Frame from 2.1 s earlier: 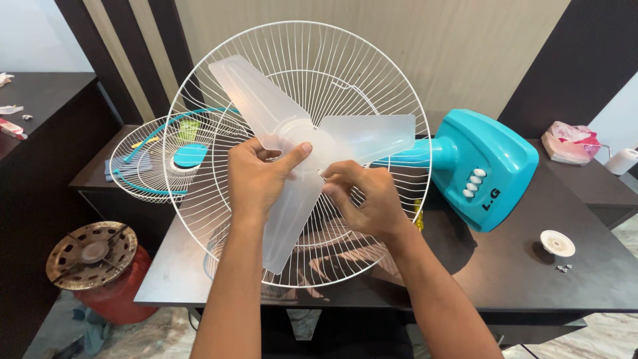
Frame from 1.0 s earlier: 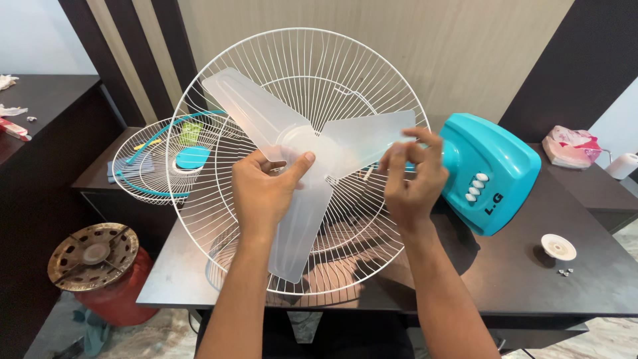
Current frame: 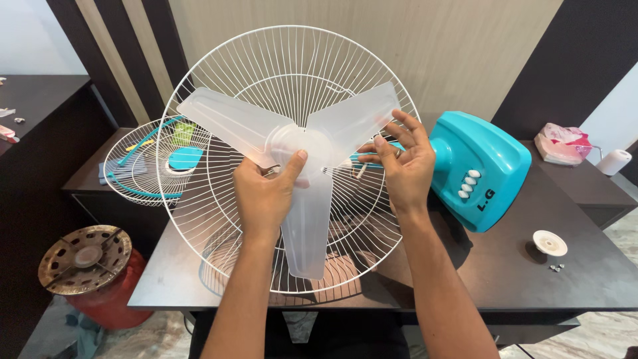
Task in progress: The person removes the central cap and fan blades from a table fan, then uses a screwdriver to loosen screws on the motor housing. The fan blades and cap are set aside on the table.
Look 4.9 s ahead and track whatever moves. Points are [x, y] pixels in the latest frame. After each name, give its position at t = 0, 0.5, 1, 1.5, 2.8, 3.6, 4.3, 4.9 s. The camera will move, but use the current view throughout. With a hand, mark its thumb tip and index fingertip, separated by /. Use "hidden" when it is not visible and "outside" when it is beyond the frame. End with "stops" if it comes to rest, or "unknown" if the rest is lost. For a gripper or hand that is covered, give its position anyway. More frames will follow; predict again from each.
translucent three-blade fan propeller: [301, 153] [303, 153] [304, 151] [307, 154] [320, 91] [140, 88] [81, 114] [141, 148]
left hand: [303, 153]/[293, 149] [278, 146]/[295, 155] [276, 149]/[294, 153] [303, 162]/[295, 146] [345, 181]/[347, 169] [182, 173]/[194, 164] [115, 168]/[129, 171] [146, 178]/[150, 179]
right hand: [377, 137]/[393, 109] [379, 134]/[387, 115] [379, 134]/[389, 111] [381, 132]/[391, 109] [357, 160]/[353, 153] [384, 146]/[364, 149] [418, 150]/[409, 159] [445, 179]/[437, 185]

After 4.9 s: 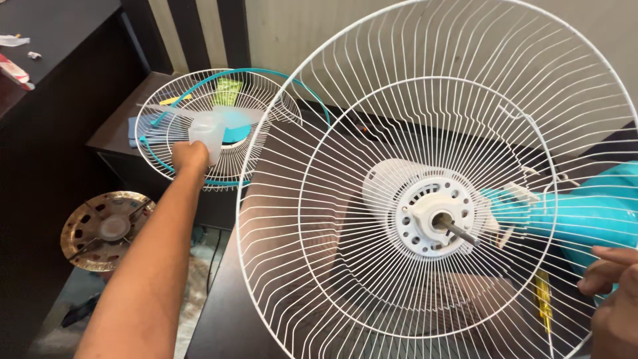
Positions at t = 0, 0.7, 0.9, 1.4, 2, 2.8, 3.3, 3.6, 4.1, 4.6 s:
translucent three-blade fan propeller: [207, 124] [234, 138] stops
left hand: [199, 145]/[201, 146] [215, 139]/[204, 132] [200, 97]/[191, 90] [507, 253]/[515, 208] [480, 247]/[477, 209] [465, 256]/[462, 219] [462, 257]/[461, 222] [459, 263]/[464, 225] [465, 265]/[475, 215] [460, 262]/[464, 216]
right hand: [634, 272]/[601, 264] [632, 264]/[596, 261] [627, 248]/[600, 247] outside [553, 229]/[560, 205] [470, 236]/[481, 216] [473, 229]/[485, 202] [495, 224]/[483, 204] stops

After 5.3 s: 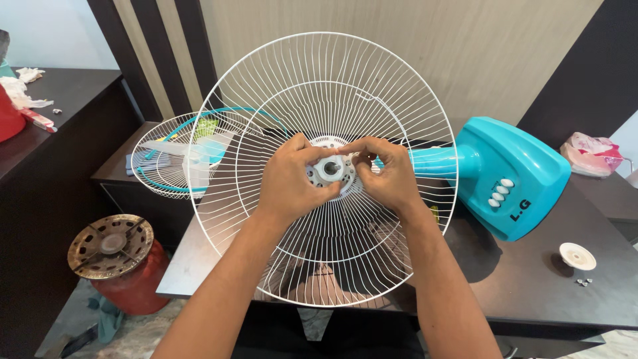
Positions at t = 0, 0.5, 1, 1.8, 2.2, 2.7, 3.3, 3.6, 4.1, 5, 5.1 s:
left hand: [339, 187]/[332, 154] [338, 186]/[329, 156] [339, 186]/[331, 154] [337, 188]/[326, 159] [336, 189]/[326, 159] [336, 189]/[326, 159] [335, 187]/[328, 146] [333, 189]/[321, 135] [331, 187]/[323, 141] [329, 185]/[324, 146] [328, 185]/[323, 149]

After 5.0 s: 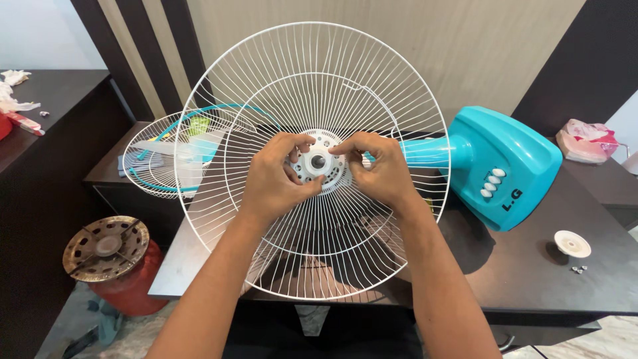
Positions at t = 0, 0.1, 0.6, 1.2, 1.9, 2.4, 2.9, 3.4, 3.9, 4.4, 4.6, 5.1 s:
yellow-handled screwdriver: [429, 203] [429, 203] [429, 203] [429, 203] [429, 203] [429, 203] [429, 203] [429, 203] [429, 203] [457, 216] [461, 177] [336, 162]
left hand: [322, 182]/[314, 142] [321, 181]/[314, 145] [327, 180]/[318, 140] [326, 180]/[318, 149] [325, 180]/[323, 150] [331, 192]/[319, 143] [322, 184]/[316, 146] [330, 191]/[327, 156] [324, 185]/[321, 151] [351, 210]/[320, 160] [355, 217]/[326, 167] [203, 192]/[168, 177]
right hand: [351, 158]/[335, 151] [352, 160]/[335, 153] [358, 147]/[350, 124] [357, 157]/[337, 149] [360, 164]/[340, 164] [352, 156]/[337, 140] [356, 163]/[343, 158] [360, 151]/[350, 146] [451, 204]/[447, 195] [464, 225]/[469, 209] [469, 195]/[476, 178] [364, 167]/[385, 143]

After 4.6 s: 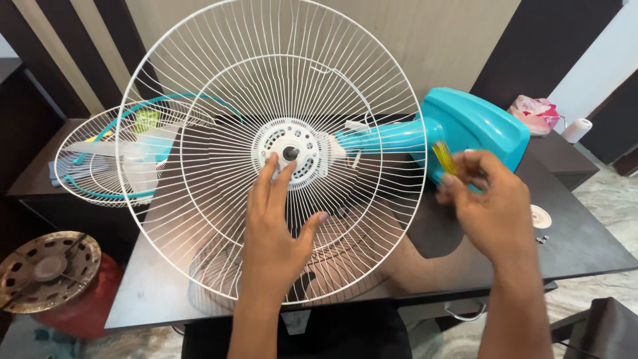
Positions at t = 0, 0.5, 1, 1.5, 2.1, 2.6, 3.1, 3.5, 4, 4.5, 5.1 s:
yellow-handled screwdriver: [449, 167] [314, 163] [299, 149] [302, 155] [321, 181] [358, 181] [378, 182] [376, 193] [365, 188] [374, 188] [375, 198]
white plastic lock nut: [290, 154] [290, 154] [290, 154] [290, 154] [290, 154] [290, 154] [307, 169] stops
left hand: [329, 213]/[293, 160] [146, 202]/[98, 188] [109, 211]/[169, 211] [243, 185]/[237, 168] [173, 145]/[165, 133] [310, 153]/[320, 110] [328, 185]/[320, 165] [322, 171]/[319, 162] [320, 171]/[323, 157] stops
right hand: [441, 179]/[447, 161] [335, 158]/[357, 130] [328, 140]/[343, 91] [337, 138]/[340, 120] [367, 160]/[373, 148] [394, 155]/[392, 163] [393, 171]/[388, 173] [384, 176]/[377, 181] [377, 174]/[376, 184] [386, 173]/[380, 175] [375, 177]/[378, 183]

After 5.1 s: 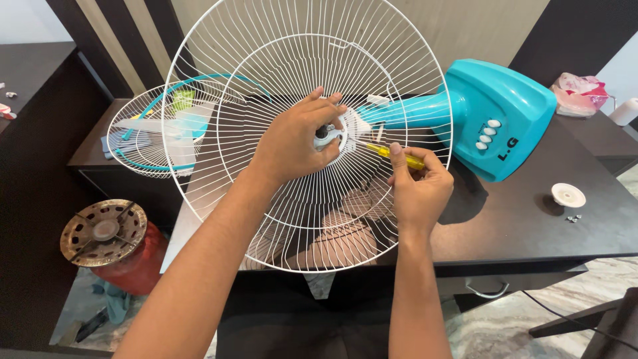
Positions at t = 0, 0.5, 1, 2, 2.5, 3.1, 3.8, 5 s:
yellow-handled screwdriver: [384, 152] [383, 152] [371, 149] [372, 148] [370, 141] [374, 117] [363, 102] [352, 92]
left hand: [337, 141]/[340, 127] [336, 145]/[340, 128] [336, 145]/[339, 126] [337, 145]/[344, 115] [336, 149]/[344, 118] [334, 150]/[345, 115] [333, 144]/[328, 109] [333, 147]/[315, 110]
right hand: [393, 146]/[397, 152] [388, 146]/[393, 155] [371, 148]/[381, 144] [370, 146]/[380, 143] [369, 134]/[377, 134] [370, 99]/[381, 106] [351, 79]/[378, 95] [330, 75]/[355, 87]

